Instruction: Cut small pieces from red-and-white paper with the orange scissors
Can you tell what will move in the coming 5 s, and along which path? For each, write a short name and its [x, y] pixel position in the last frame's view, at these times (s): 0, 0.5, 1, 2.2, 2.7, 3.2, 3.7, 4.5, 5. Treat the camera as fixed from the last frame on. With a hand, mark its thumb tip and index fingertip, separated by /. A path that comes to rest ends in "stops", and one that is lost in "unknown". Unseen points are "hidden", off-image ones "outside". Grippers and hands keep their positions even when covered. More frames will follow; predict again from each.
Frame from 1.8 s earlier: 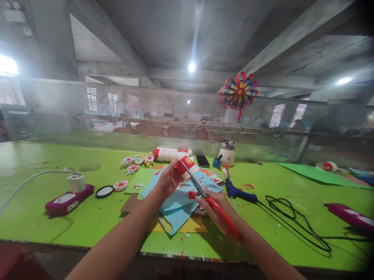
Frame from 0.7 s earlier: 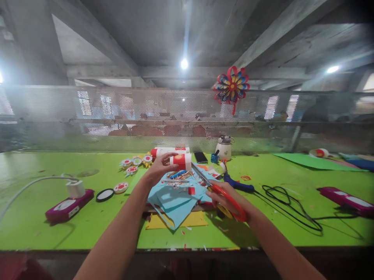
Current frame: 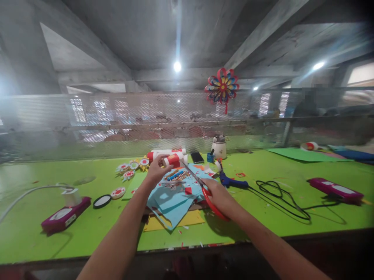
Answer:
red-and-white paper cup: [172, 162] [182, 162] [184, 162] [184, 160] [185, 161] [185, 161] [186, 162] stops
left hand: [173, 167]/[170, 157] [183, 170]/[176, 157] [182, 171]/[179, 160] [182, 169]/[178, 158] [181, 167]/[178, 158] [180, 167]/[178, 158] [181, 167]/[179, 159] [177, 166]/[179, 163] [177, 165]/[178, 164]

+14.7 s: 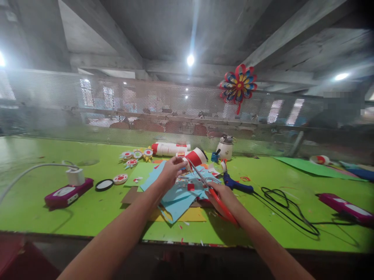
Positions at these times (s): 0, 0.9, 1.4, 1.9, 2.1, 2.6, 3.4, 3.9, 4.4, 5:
orange-handled scissors: [211, 191] [211, 191] [211, 191] [211, 191] [211, 191] [210, 192] [210, 181] [212, 185] stops
red-and-white paper cup: [194, 159] [194, 158] [194, 158] [194, 158] [194, 159] [183, 162] [184, 155] [188, 159] [188, 160] [185, 159]
left hand: [189, 162]/[186, 160] [187, 162]/[186, 159] [189, 163]/[186, 159] [189, 163]/[186, 159] [190, 163]/[186, 159] [185, 160]/[181, 156] [189, 160]/[187, 151] [195, 162]/[192, 155] [189, 157]/[186, 156] [186, 156]/[184, 157]
right hand: [203, 190]/[202, 187] [203, 192]/[202, 188] [203, 190]/[202, 186] [203, 191]/[202, 187] [203, 191]/[202, 188] [203, 191]/[202, 186] [198, 177]/[199, 180] [202, 180]/[200, 181] [202, 180]/[201, 185] [204, 182]/[201, 187]

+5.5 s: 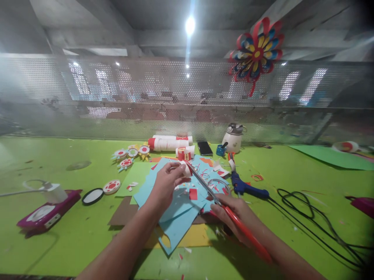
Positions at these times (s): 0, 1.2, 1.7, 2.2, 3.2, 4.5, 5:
left hand: [184, 165]/[183, 165] [184, 163]/[185, 158] [184, 164]/[182, 154] [184, 163]/[181, 154] [186, 165]/[182, 154] stops
right hand: [211, 205]/[212, 214] [209, 210]/[205, 204] [210, 211]/[204, 201] [208, 210]/[204, 201] [208, 211]/[205, 202] [209, 212]/[206, 206] [208, 211]/[205, 201]

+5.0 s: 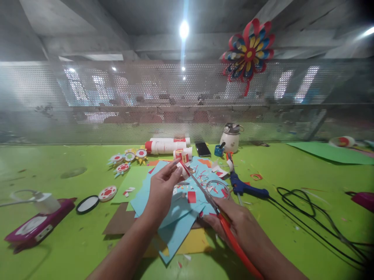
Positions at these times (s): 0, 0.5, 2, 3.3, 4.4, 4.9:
left hand: [182, 168]/[180, 156] [184, 169]/[181, 158] [184, 170]/[182, 163] [183, 169]/[182, 165] stops

